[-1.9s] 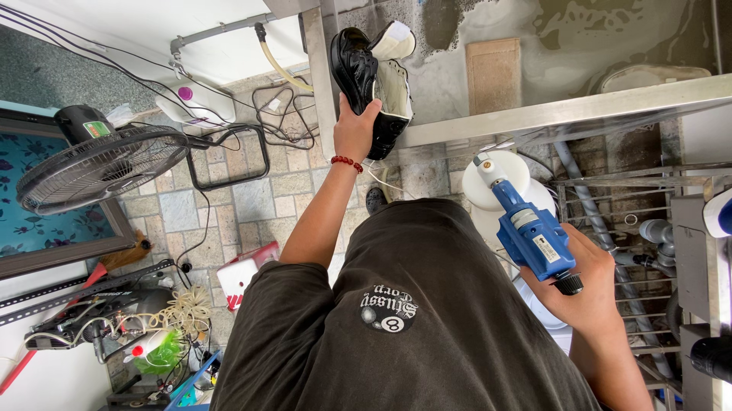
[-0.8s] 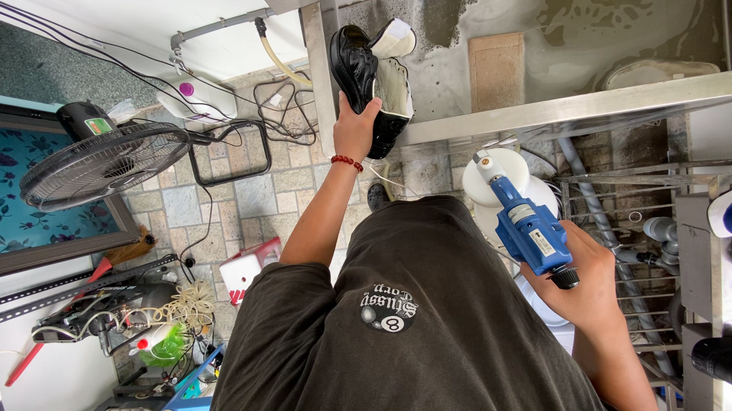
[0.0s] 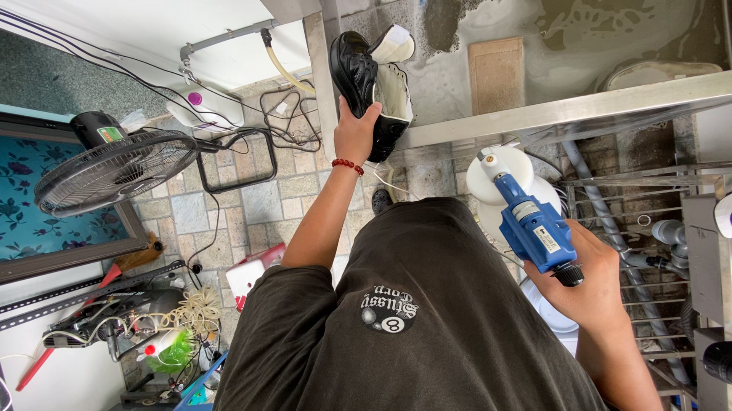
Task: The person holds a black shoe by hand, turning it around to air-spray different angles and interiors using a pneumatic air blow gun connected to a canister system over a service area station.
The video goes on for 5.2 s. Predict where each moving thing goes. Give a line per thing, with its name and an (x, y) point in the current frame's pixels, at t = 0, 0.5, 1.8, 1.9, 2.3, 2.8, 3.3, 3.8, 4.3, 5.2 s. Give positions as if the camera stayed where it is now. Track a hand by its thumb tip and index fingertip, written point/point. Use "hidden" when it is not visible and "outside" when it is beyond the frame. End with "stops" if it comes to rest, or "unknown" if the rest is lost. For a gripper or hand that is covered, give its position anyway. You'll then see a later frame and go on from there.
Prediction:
black sneaker with white lining: (372, 89) hidden (361, 72) (362, 72) stops
blue air spray gun with white canister: (526, 215) (529, 214) (555, 244) (553, 244) (555, 239) (550, 240) (551, 238) stops
right hand: (531, 263)/(543, 229) (531, 261)/(541, 231) (544, 292)/(555, 254) (542, 292)/(553, 256) (542, 288)/(553, 251) (539, 287)/(550, 249) stops

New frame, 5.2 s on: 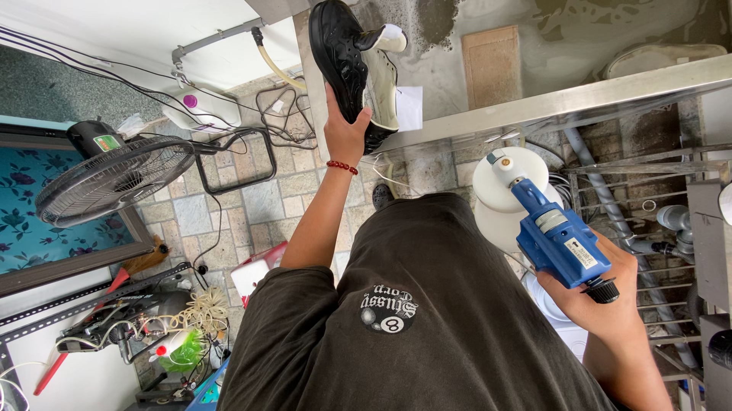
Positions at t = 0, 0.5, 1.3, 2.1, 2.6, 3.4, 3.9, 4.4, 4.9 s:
blue air spray gun with white canister: (550, 225) (548, 225) (559, 206) (543, 242) (543, 238) (539, 235) (534, 232) (538, 231) (541, 232)
right hand: (543, 275)/(551, 236) (539, 273)/(548, 236) (549, 255)/(564, 233) (543, 286)/(554, 250) (541, 284)/(552, 245) (538, 282)/(550, 247) stops

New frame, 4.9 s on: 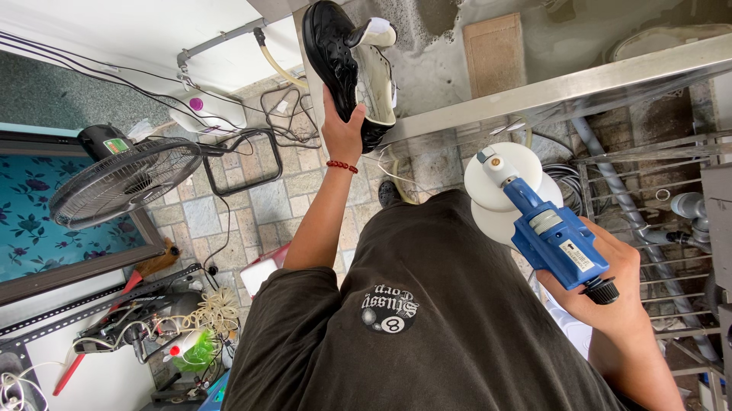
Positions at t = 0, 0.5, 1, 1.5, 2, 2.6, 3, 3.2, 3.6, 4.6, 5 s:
black sneaker with white lining: (352, 72) (352, 72) (352, 71) (351, 72) (353, 73) (353, 74) (352, 72) (353, 72) (358, 71) (361, 77) (368, 77)
blue air spray gun with white canister: (546, 225) (544, 221) (544, 219) (550, 228) (551, 224) (549, 221) (548, 224) (547, 223) (541, 220) (562, 208) (572, 198)
left hand: (361, 104)/(325, 83) (362, 105)/(324, 84) (362, 105)/(323, 84) (364, 106)/(324, 85) (366, 106)/(327, 83) (366, 108)/(325, 83) (364, 107)/(325, 82) (365, 107)/(325, 82) (364, 103)/(329, 83) (343, 94)/(351, 84) (347, 86)/(357, 79)
right hand: (541, 272)/(551, 234) (542, 269)/(551, 233) (541, 268)/(549, 232) (545, 273)/(558, 235) (548, 271)/(557, 234) (546, 269)/(557, 233) (547, 273)/(556, 239) (547, 272)/(555, 237) (539, 270)/(551, 232) (550, 253)/(564, 226) (552, 244)/(565, 231)

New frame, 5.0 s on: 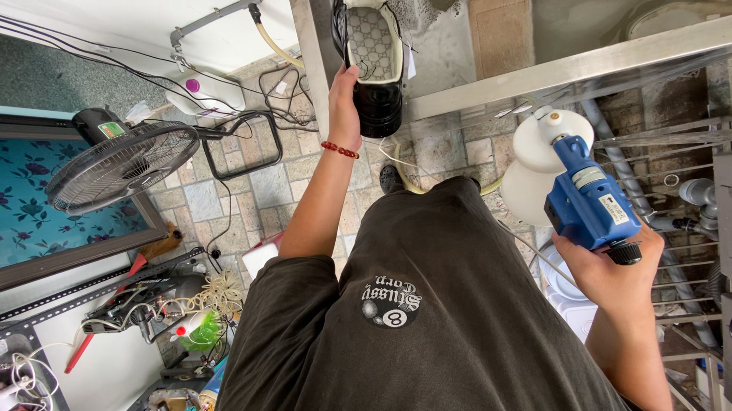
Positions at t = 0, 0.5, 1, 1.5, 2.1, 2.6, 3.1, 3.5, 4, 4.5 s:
black sneaker with white lining: (371, 58) (352, 52) stops
blue air spray gun with white canister: (581, 187) (578, 200) (546, 232) (539, 226) (537, 222) (546, 217) stops
left hand: (348, 68)/(359, 61) (358, 66)/(320, 51) (361, 65)/(326, 67) (363, 68)/(328, 66) (365, 70)/(328, 68) (366, 71)/(327, 68) (366, 78)/(328, 63) stops
right hand: (559, 234)/(572, 221) (560, 246)/(575, 223) (544, 272)/(558, 238) (543, 269)/(555, 233) (540, 265)/(555, 227) (541, 263)/(557, 226) (543, 259)/(558, 223) (544, 260)/(560, 220) (545, 259)/(560, 225) (543, 259)/(556, 226)

